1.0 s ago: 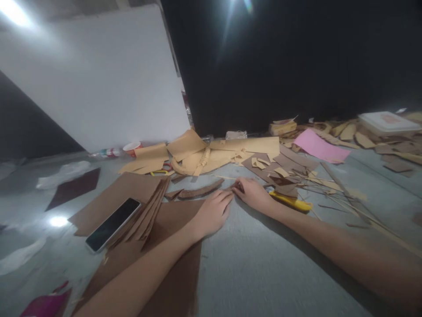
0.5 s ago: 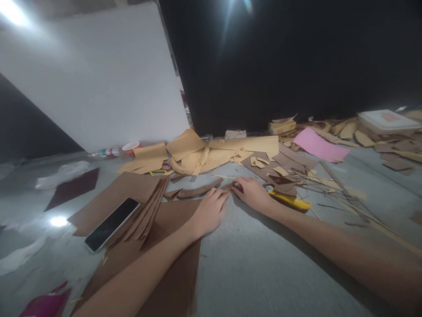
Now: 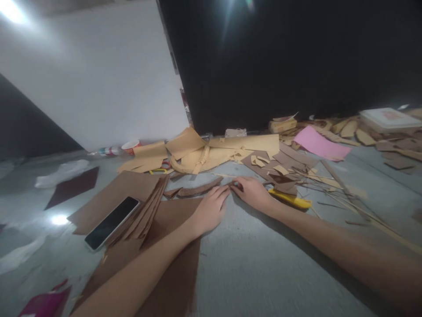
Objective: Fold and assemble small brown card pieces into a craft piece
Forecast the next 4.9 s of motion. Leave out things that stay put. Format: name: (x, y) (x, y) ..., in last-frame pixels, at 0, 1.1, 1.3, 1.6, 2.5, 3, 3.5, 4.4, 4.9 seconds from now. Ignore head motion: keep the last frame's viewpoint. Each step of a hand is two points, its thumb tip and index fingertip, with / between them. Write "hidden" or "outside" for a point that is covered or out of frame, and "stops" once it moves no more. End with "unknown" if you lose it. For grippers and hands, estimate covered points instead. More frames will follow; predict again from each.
right hand: (233, 186)/(233, 185) (239, 189)/(236, 193) (239, 191)/(237, 196) (239, 192)/(238, 197) (237, 192)/(234, 195) (231, 193)/(231, 192) (231, 192)/(230, 191) (232, 187)/(235, 190) (232, 187)/(234, 188)

